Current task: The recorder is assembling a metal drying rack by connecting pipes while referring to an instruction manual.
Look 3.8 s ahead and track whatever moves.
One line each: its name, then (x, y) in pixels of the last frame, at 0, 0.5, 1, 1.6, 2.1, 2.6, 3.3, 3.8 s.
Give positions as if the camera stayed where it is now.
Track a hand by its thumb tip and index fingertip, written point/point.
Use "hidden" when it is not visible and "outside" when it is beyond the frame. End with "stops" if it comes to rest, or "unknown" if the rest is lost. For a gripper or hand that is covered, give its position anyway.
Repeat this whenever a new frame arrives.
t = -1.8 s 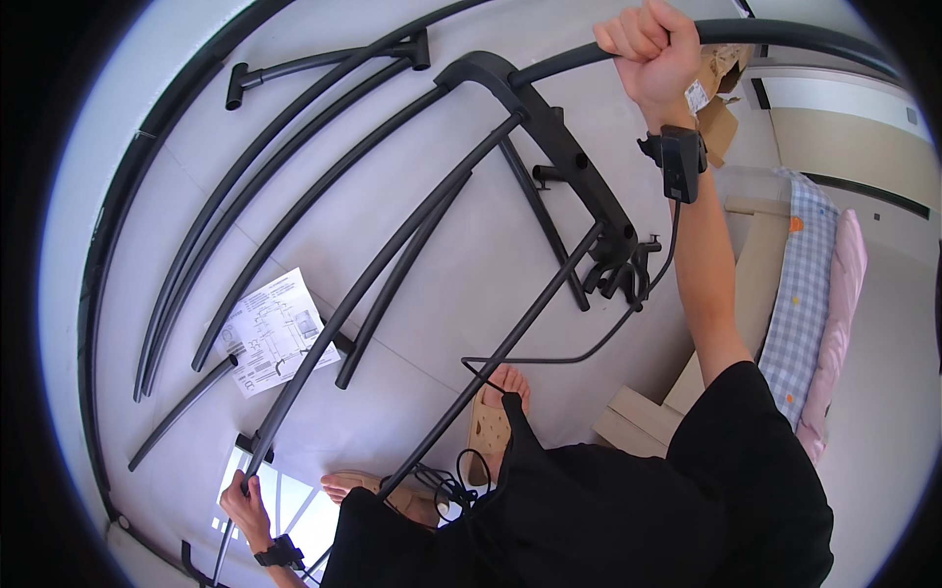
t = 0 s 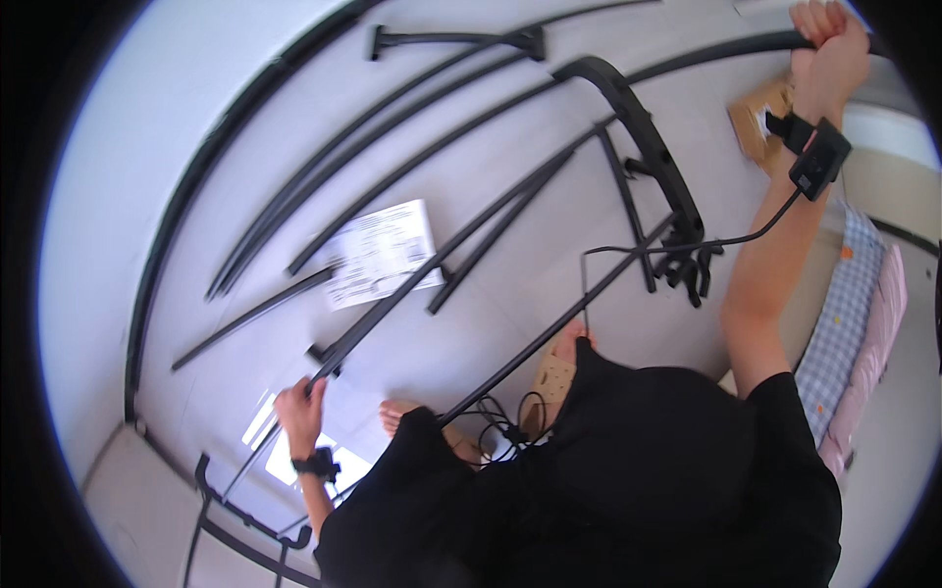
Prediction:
long black metal pole: (751, 44) (798, 90) stops
long black metal pole: (368, 113) (368, 113) (383, 102) (92, 155) hidden (889, 319) (876, 332) (872, 334)
black rack base frame with two rails: (383, 397) (390, 362) (382, 376) (384, 377) (398, 350) stops
left hand: (324, 377)/(311, 387) (334, 346)/(318, 361) (336, 353)/(319, 368) (332, 356)/(314, 375) (328, 346)/(310, 361) (319, 351)/(304, 368) stops

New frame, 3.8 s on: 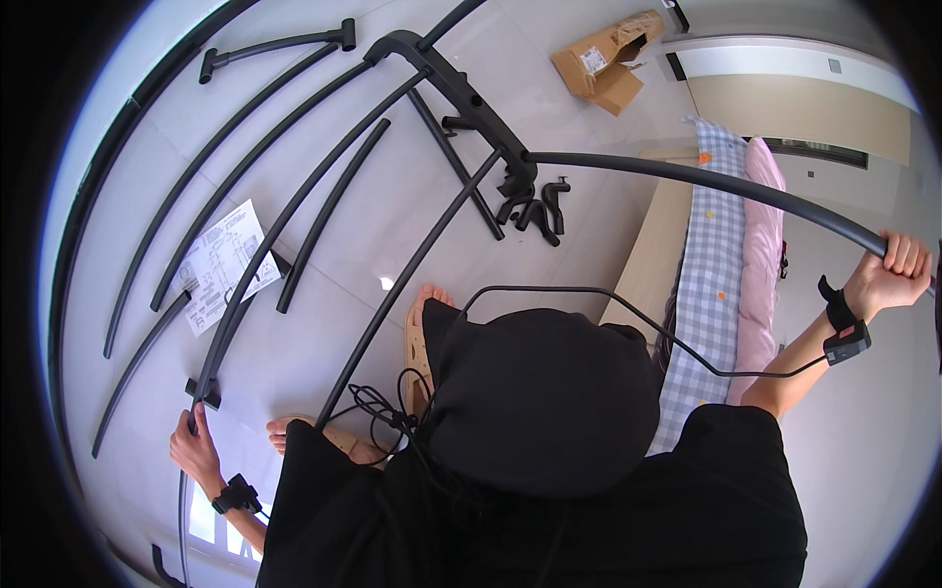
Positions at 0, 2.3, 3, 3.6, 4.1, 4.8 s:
long black metal pole: (736, 185) (692, 125) (714, 120) (715, 131) (688, 121) (688, 130)
black rack base frame with two rails: (274, 382) (277, 385) (271, 393) (273, 400) (269, 419) (259, 407)
left hand: (195, 399)/(193, 426) (194, 411)/(193, 440) (197, 419)/(195, 446) (202, 414)/(199, 431) (202, 409)/(191, 418) (206, 395)/(192, 408)
right hand: (920, 249)/(909, 272) (850, 94)/(844, 127) (819, 118)/(805, 142) (776, 85)/(772, 114) (694, 90)/(693, 122) (694, 99)/(685, 116)

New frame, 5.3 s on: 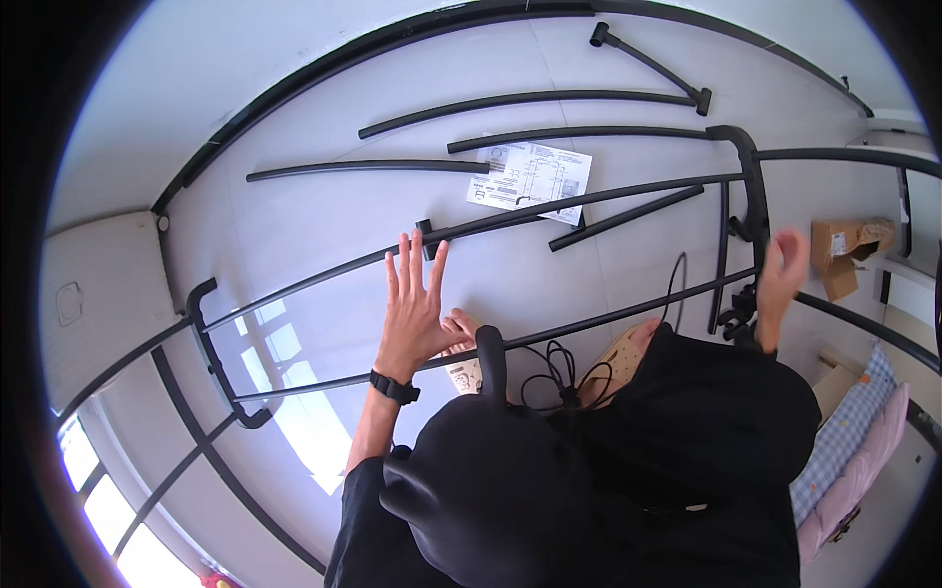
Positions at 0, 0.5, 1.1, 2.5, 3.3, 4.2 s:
white instruction sheet: (531, 179) (520, 183) (591, 180) (621, 235) (610, 239) (500, 228)
left hand: (468, 317)/(442, 236) (467, 314)/(430, 237) (467, 280)/(432, 233) (462, 268)/(485, 256) (451, 279)/(469, 258) (455, 250)/(456, 249)
right hand: (775, 238)/(782, 226) (555, 173)/(574, 169) (642, 152)/(625, 142) (705, 239)/(685, 195) (692, 237)/(671, 199) (732, 353)/(742, 347)

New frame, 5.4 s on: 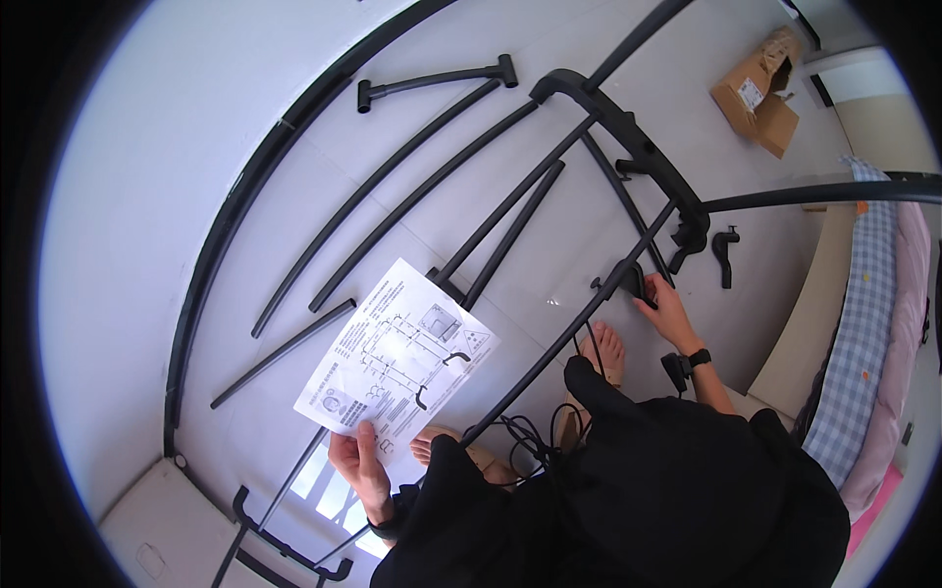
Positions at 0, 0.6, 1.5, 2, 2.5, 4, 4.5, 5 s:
white instruction sheet: (397, 357) (402, 366) (393, 364) (389, 369) (276, 392) hidden hidden outside
short black crossbar with T-connectors: hidden (428, 89) (457, 66) (453, 65) (456, 41) (794, 514) outside (657, 559)
left hand: (361, 420)/(359, 406) (353, 450)/(343, 422) (347, 462)/(338, 432) (342, 470)/(330, 438) (259, 477)/(231, 453) unknown
right hand: (637, 298)/(648, 279) (593, 103)/(582, 98) (514, 62)/(515, 49) (519, 61)/(516, 49) (552, 70)/(554, 55) unknown

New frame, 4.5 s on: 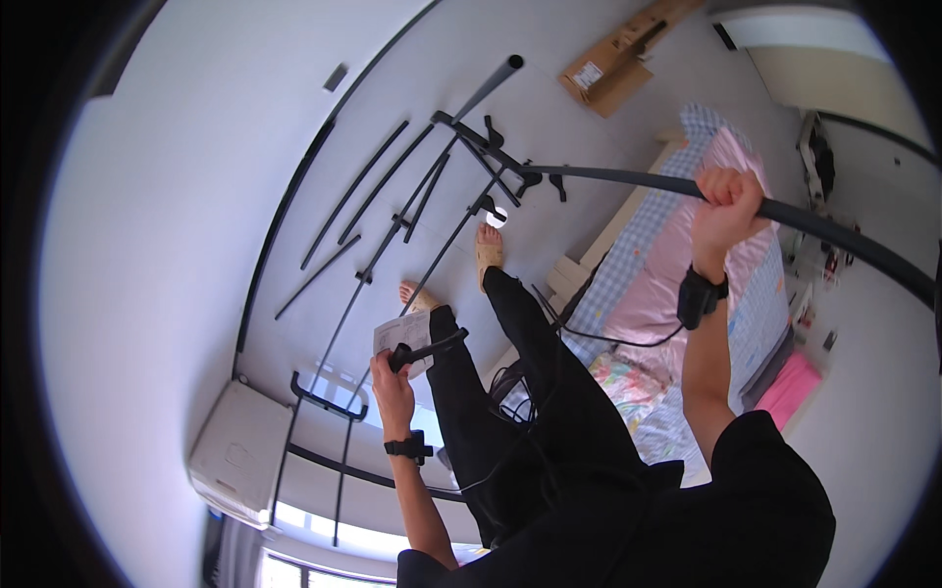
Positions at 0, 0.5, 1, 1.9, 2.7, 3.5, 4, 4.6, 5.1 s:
long black metal pole: (677, 185) (574, 224) (584, 221) (467, 384) (467, 384) (467, 384) hidden hidden hidden
white instruction sheet: (403, 341) (431, 330) (418, 357) (422, 375) (376, 525) (343, 540) (332, 532) (328, 534) (330, 544)
short black crossbar with T-connectors: (430, 348) (462, 320) (414, 301) (456, 333) (359, 482) (302, 522) (299, 519) (305, 545) (305, 551)
left hand: (402, 364)/(389, 349) (429, 346)/(416, 343) (422, 385)/(413, 381) (442, 400)/(423, 400) (393, 527)/(387, 530) (351, 539)/(349, 544) (347, 542)/(341, 540) (345, 540)/(341, 542) (345, 563)/(344, 541)
right hand: (747, 167)/(739, 199) (756, 187)/(747, 214) (592, 128)/(606, 145) (485, 252)/(457, 232) (348, 483)/(337, 467) (256, 534)/(254, 531) (254, 533)/(252, 529) (254, 531)/(252, 528) (262, 535)/(258, 532)

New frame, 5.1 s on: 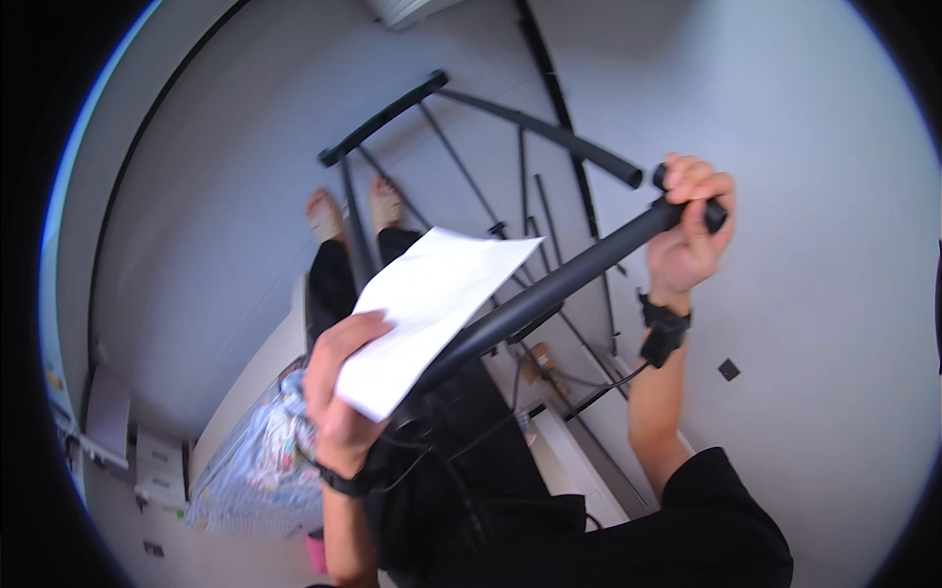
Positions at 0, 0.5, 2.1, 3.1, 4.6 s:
white instruction sheet: (430, 312) (438, 299) (431, 308) (432, 305) (406, 285)
left hand: (359, 398)/(382, 327) (416, 342)/(398, 312) (399, 332)/(387, 308) (403, 325)/(381, 302) (398, 406)/(373, 333)
right hand: (695, 196)/(702, 191) (677, 202)/(690, 149) (641, 157)/(675, 157) (623, 159)/(675, 151) (762, 155)/(707, 124)

